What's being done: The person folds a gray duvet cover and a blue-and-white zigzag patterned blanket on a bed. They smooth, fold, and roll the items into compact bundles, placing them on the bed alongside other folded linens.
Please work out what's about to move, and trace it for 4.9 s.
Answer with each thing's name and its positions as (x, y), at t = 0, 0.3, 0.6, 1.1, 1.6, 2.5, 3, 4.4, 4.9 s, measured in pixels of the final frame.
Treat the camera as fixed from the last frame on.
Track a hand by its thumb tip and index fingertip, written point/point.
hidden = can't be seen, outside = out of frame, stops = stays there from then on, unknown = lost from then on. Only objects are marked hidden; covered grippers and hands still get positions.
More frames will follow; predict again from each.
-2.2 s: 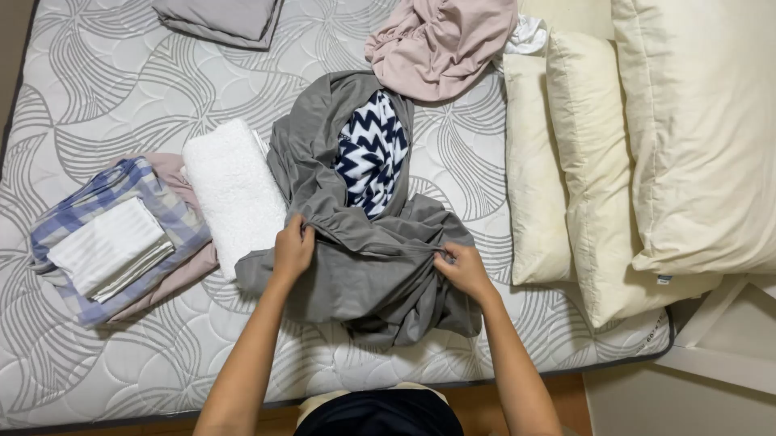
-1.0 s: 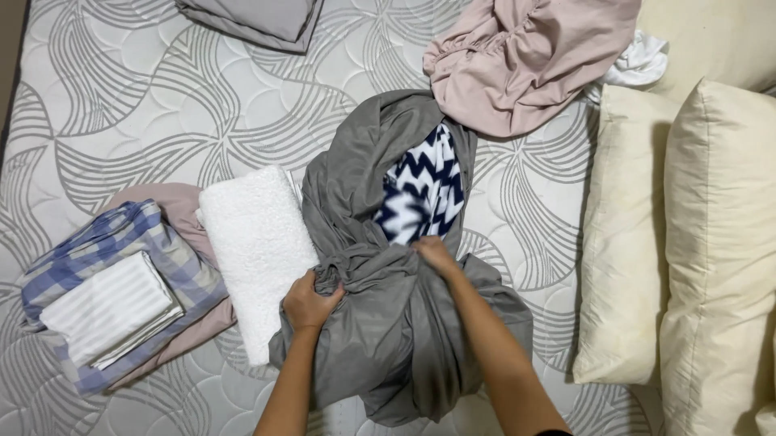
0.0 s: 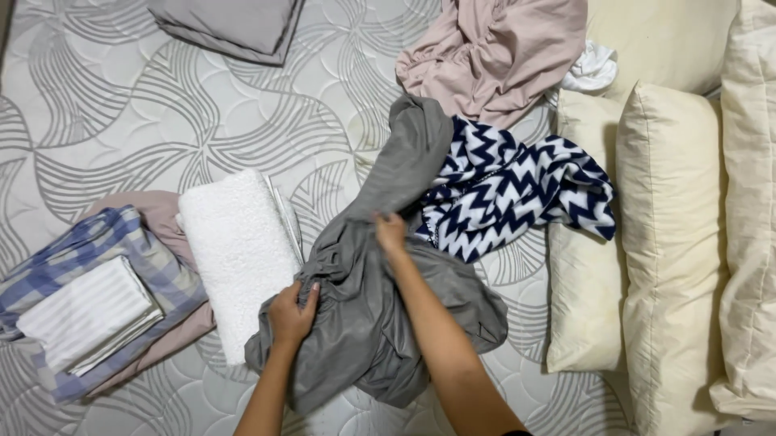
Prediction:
gray duvet cover: (370, 297) (374, 276) (370, 295) (383, 303) (392, 263) (399, 302) (427, 290) (407, 342) (407, 341)
left hand: (317, 287)/(303, 288) (339, 293)/(332, 282) (296, 278)/(290, 292) (21, 281)/(51, 267) (383, 315)/(379, 294) (407, 355)/(414, 324) (340, 319)/(331, 306) (403, 363)/(416, 360) (346, 331)/(353, 324)
right hand: (373, 210)/(376, 217) (294, 308)/(311, 280) (468, 308)/(465, 287) (712, 313)/(735, 320) (430, 318)/(438, 278) (438, 339)/(441, 322) (587, 249)/(590, 245) (445, 317)/(439, 298) (423, 352)/(429, 333)

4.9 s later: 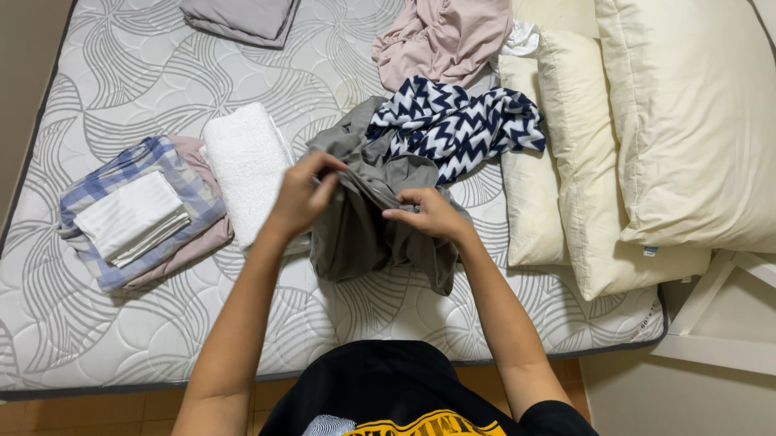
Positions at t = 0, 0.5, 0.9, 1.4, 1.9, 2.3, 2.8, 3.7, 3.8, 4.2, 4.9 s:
left hand: (337, 178)/(341, 171) (325, 186)/(330, 174) (354, 221)/(357, 214) (330, 236)/(334, 234) (336, 247)/(336, 238) (341, 240)/(340, 233) (348, 240)/(346, 234) (346, 210)/(340, 207) (348, 211)/(341, 211) (359, 217)/(351, 212) (234, 203)/(230, 210)
right hand: (388, 216)/(393, 211) (430, 179)/(434, 165) (365, 202)/(349, 186) (364, 229)/(364, 228) (370, 222)/(375, 228) (382, 193)/(382, 189) (363, 216)/(358, 205) (372, 209)/(372, 202) (372, 205)/(371, 199) (370, 216)/(370, 210) (545, 223)/(548, 216)

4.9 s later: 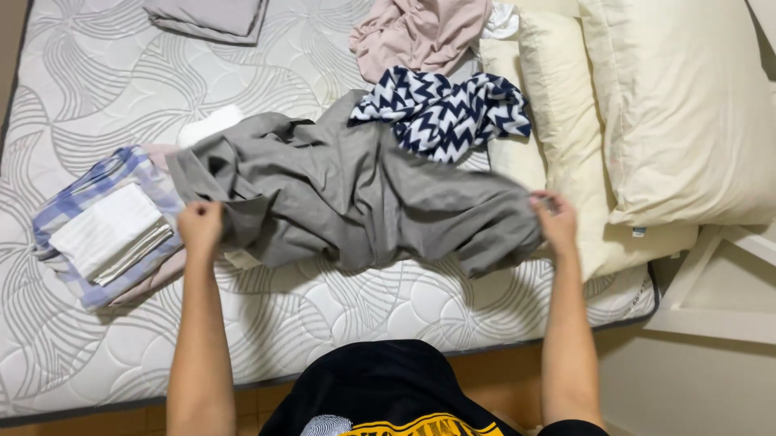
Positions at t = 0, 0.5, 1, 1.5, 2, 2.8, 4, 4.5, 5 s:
gray duvet cover: (352, 191) (349, 196) (373, 197) (358, 190) (352, 185) (363, 185) (368, 200) (329, 222) (313, 230)
left hand: (215, 202)/(213, 210) (253, 198)/(259, 206) (341, 173)/(334, 183) (335, 229)/(333, 235) (371, 227)/(371, 223) (379, 231)/(376, 227) (362, 252)/(357, 245) (278, 311)/(262, 290) (230, 282)/(212, 274)
right hand: (532, 201)/(535, 193) (493, 203)/(492, 187) (509, 192)/(511, 190) (454, 234)/(453, 225) (390, 233)/(387, 224) (384, 237)/(385, 223) (395, 243)/(393, 230) (375, 249)/(380, 233) (384, 252)/(393, 240)

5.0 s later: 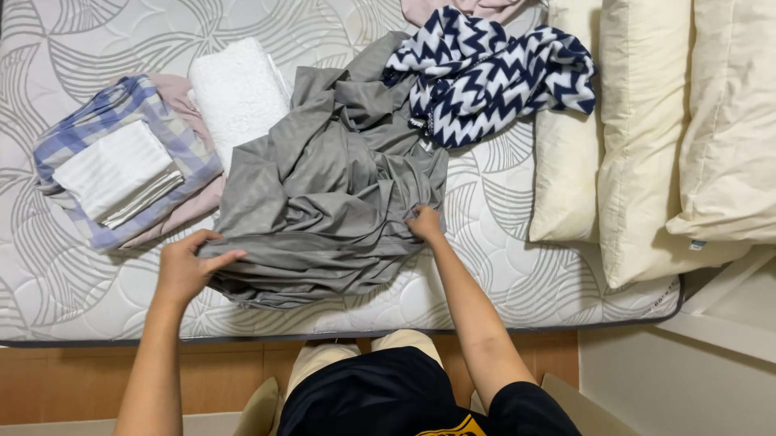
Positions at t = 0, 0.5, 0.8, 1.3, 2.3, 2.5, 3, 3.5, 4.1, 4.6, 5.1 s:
gray duvet cover: (333, 194) (337, 190) (331, 192) (334, 189) (331, 184) (321, 189) (331, 192) (338, 187) (442, 141) (427, 190) (463, 75)
left hand: (241, 257)/(221, 244) (221, 238)/(202, 238) (178, 217)/(168, 236) (190, 218)/(187, 236) (221, 251)/(208, 252) (204, 255)/(192, 256) (222, 246)/(206, 242) (226, 254)/(213, 256) (196, 154)/(175, 141) (329, 247)/(321, 228) outside
right hand: (406, 219)/(418, 207) (436, 193)/(438, 191) (463, 194)/(469, 189) (363, 243)/(360, 234) (417, 201)/(416, 197) (435, 183)/(435, 180) (439, 190)/(438, 187) (450, 184)/(452, 177) outside (595, 208)/(584, 197) outside

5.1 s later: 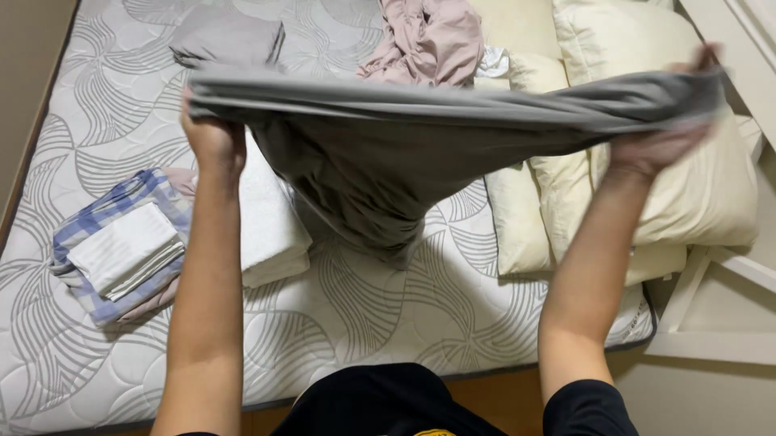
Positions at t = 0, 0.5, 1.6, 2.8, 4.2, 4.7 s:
gray duvet cover: (394, 145) (357, 267) (365, 223) (378, 222) (393, 91) (375, 221)
left hand: (201, 83)/(211, 75) (281, 335)/(276, 294) (272, 275)/(278, 272) (313, 240)/(311, 238) (226, 85)/(201, 65) (264, 309)/(275, 300)
right hand: (722, 99)/(716, 50) (455, 298)/(461, 291) (458, 322)/(452, 326) (449, 242)/(447, 241) (545, 115)/(547, 137) (471, 324)/(477, 337)

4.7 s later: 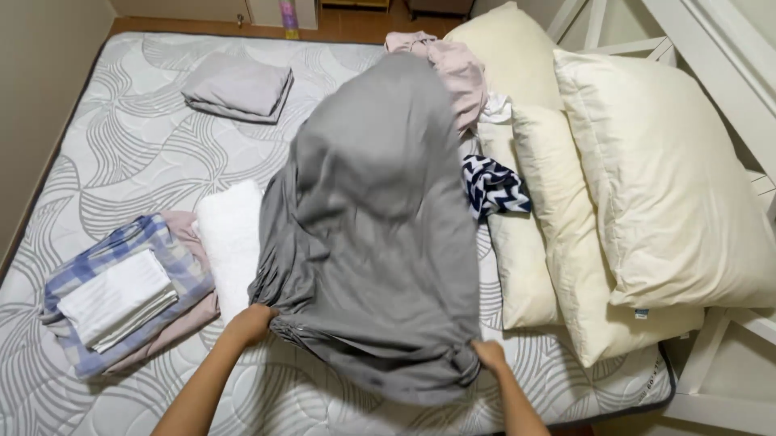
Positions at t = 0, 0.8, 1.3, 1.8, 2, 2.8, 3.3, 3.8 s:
gray duvet cover: (376, 236) (422, 191) (401, 275) (373, 197) (347, 187) (370, 221) (383, 243) (376, 254)
left hand: (264, 322)/(275, 313) (307, 239)/(308, 219) (327, 386)/(327, 389) (224, 217)/(233, 219) (234, 212)/(240, 224) (308, 299)/(305, 304) (284, 320)/(283, 323) (265, 354)/(266, 360)
right hand: (469, 342)/(475, 355) (611, 234)/(599, 223) (633, 285)/(622, 280) (501, 104)/(490, 105) (448, 145)/(449, 143) (484, 211)/(476, 215) (522, 273)/(515, 283) (509, 303)/(511, 313)

